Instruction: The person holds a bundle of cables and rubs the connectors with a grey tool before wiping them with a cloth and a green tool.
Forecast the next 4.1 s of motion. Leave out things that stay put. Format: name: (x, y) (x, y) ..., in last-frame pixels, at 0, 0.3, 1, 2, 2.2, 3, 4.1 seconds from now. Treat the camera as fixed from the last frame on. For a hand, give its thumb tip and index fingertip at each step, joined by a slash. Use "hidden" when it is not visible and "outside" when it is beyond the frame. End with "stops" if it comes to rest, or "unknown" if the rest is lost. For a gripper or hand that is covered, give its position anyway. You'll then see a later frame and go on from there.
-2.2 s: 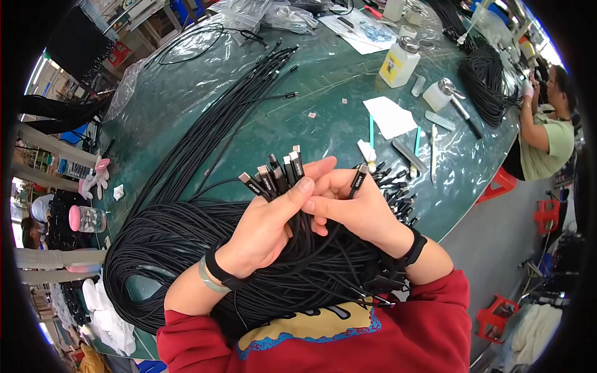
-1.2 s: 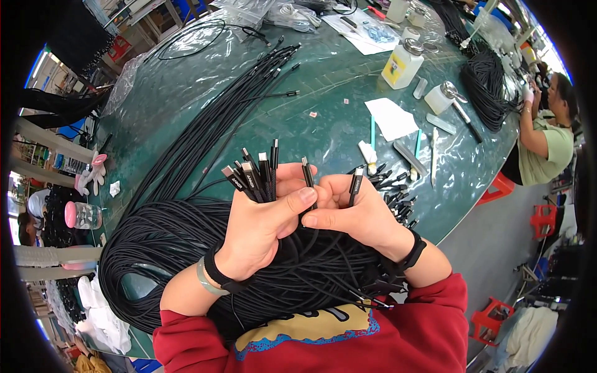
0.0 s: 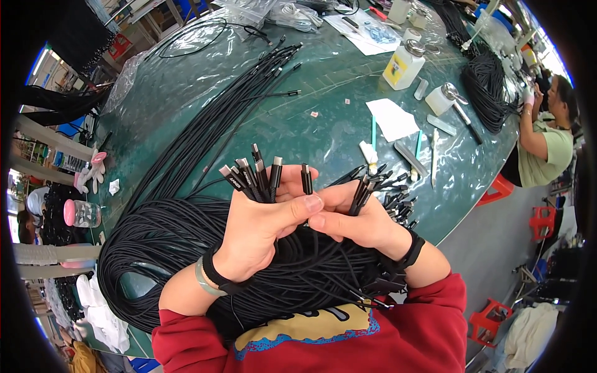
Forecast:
bundle of black cables: (261, 184) (263, 187) (282, 183) (255, 185) (261, 186) (268, 176) (255, 186)
left hand: (315, 200)/(309, 173) (314, 197)/(311, 176) (299, 166)/(322, 157) (309, 200)/(302, 170) (318, 200)/(309, 172) (297, 170)/(315, 155) (306, 192)/(308, 164)
right hand: (310, 217)/(304, 226) (310, 220)/(308, 216) (302, 220)/(304, 209) (307, 226)/(303, 217) (308, 221)/(307, 213) (311, 203)/(306, 196) (308, 220)/(307, 209)

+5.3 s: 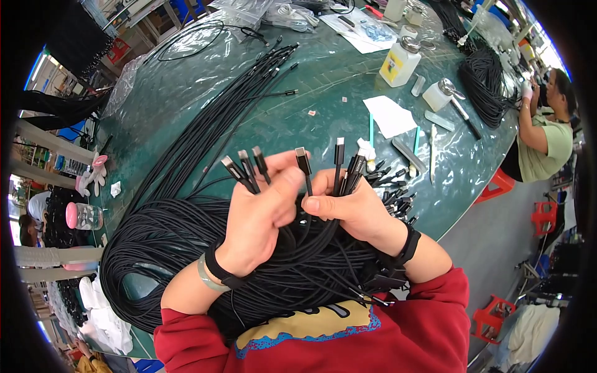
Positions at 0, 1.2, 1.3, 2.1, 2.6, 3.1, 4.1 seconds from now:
bundle of black cables: (347, 182) (345, 184) (349, 179) (351, 185) (351, 183) (349, 183) (361, 183)
left hand: (285, 169)/(297, 158) (298, 184)/(305, 173) (293, 173)/(311, 163) (310, 190)/(309, 164) (305, 186)/(309, 158) (311, 177)/(323, 155) (305, 188)/(305, 155)
right hand: (309, 203)/(317, 201) (308, 214)/(314, 201) (306, 209)/(308, 196) (305, 217)/(299, 205) (303, 225)/(314, 212) (303, 208)/(304, 204) (308, 212)/(306, 208)

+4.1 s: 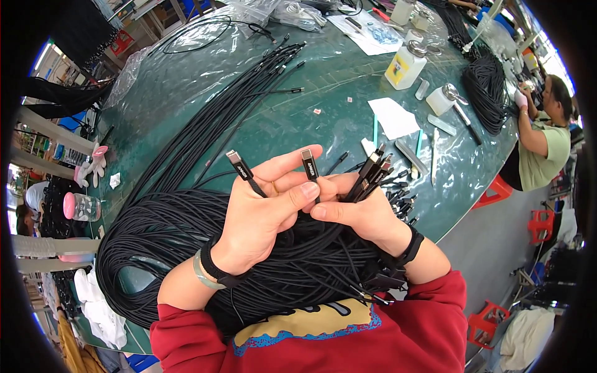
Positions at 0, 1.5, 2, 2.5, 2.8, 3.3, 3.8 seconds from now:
bundle of black cables: (366, 181) (362, 181) (359, 181) (351, 184) (360, 179) (355, 181) (355, 202)
left hand: (311, 184)/(312, 152) (314, 185)/(307, 169) (309, 183)/(318, 164) (324, 183)/(328, 155) (310, 181)/(307, 150) (311, 189)/(315, 154) (342, 247)/(345, 175)
right hand: (313, 208)/(310, 205) (312, 206)/(305, 199) (310, 216)/(326, 207) (309, 206)/(306, 197) (313, 205)/(306, 201) (307, 218)/(331, 211) (314, 229)/(334, 216)

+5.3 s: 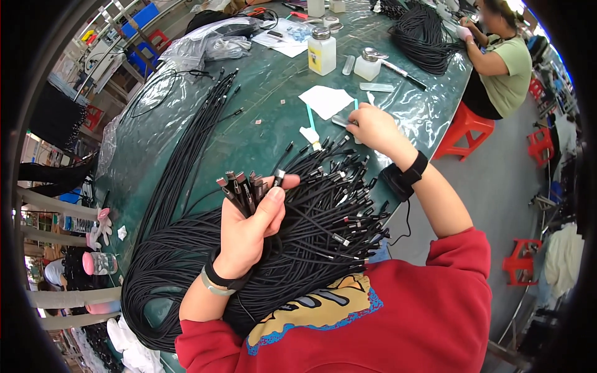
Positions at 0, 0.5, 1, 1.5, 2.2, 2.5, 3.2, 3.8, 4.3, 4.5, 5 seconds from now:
bundle of black cables: (245, 196) (240, 215) (263, 235) (271, 236) (236, 202) (250, 213) (246, 209) (241, 204) (249, 187) (258, 187) (251, 196)
flat grey buffing tool: (353, 128) (334, 161) (282, 189) (274, 172) (293, 199) (272, 176) (294, 192) (276, 185) (336, 170) (329, 172) (318, 187)
left hand: (280, 190)/(291, 188) (277, 205)/(283, 198) (291, 223)/(292, 213) (299, 225)/(300, 212) (270, 200)/(285, 212) (281, 207)/(294, 220) (284, 206)/(295, 211) (275, 201)/(288, 215) (278, 181)/(292, 175) (286, 189)/(298, 179) (280, 196)/(295, 204)
right hand: (354, 126)/(355, 121) (324, 161)/(324, 158) (280, 190)/(268, 173) (270, 166)/(262, 152) (292, 194)/(277, 179) (271, 172)/(259, 159) (285, 180)/(277, 167) (277, 183)/(266, 161) (329, 168)/(320, 145) (327, 166)/(317, 151) (316, 180)/(304, 167)

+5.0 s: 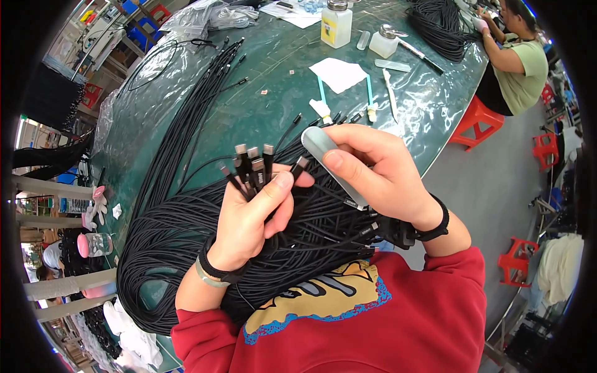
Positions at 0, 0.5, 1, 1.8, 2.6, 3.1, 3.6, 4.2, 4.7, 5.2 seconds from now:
bundle of black cables: (254, 174) (283, 206) (283, 215) (258, 216) (244, 208) (221, 185) (309, 267) (248, 156) (272, 170) (277, 185)
flat grey buffing tool: (334, 168) (295, 164) (296, 139) (303, 170) (314, 165) (320, 186) (305, 152) (365, 163) (338, 180) (306, 148)
left hand: (288, 176)/(304, 185) (303, 198)/(313, 204) (311, 207)/(318, 204) (305, 211)/(300, 196) (299, 209)/(296, 199) (274, 205)/(277, 191) (315, 220)/(316, 198) (280, 155)/(293, 150) (302, 189)/(307, 179) (313, 207)/(315, 193)
right hand: (332, 160)/(317, 144) (297, 158)/(287, 142) (291, 137)/(287, 123) (300, 165)/(292, 141) (308, 151)/(301, 141) (314, 183)/(306, 158) (304, 151)/(303, 143) (359, 149)/(350, 143) (333, 171)/(323, 156) (309, 147)/(302, 133)

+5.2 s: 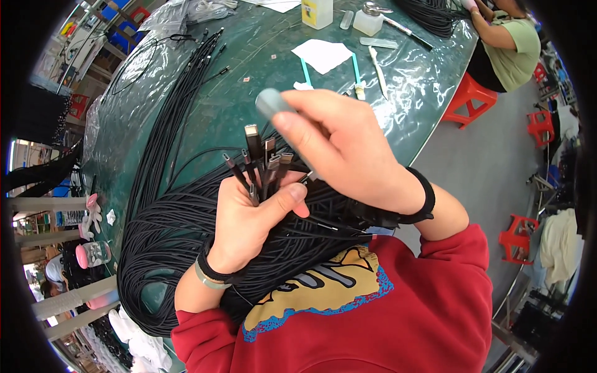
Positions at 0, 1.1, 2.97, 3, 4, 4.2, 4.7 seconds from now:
bundle of black cables: (263, 173) (255, 193) (270, 166) (271, 166) (252, 200) (255, 205) (257, 228)
flat grey buffing tool: (291, 131) (300, 166) (337, 145) (334, 144) (306, 135) (293, 147) (327, 128)
left hand: (303, 193)/(304, 179) (298, 199)/(291, 185) (297, 171)/(310, 158) (297, 170)/(309, 157) (296, 195)/(299, 189) (302, 201)/(304, 192) (306, 238)/(319, 239)
right hand: (294, 129)/(286, 115) (298, 161)/(287, 140) (334, 143)/(324, 116) (333, 142)/(322, 116) (300, 129)/(295, 112) (291, 134)/(290, 117) (323, 118)/(314, 108)

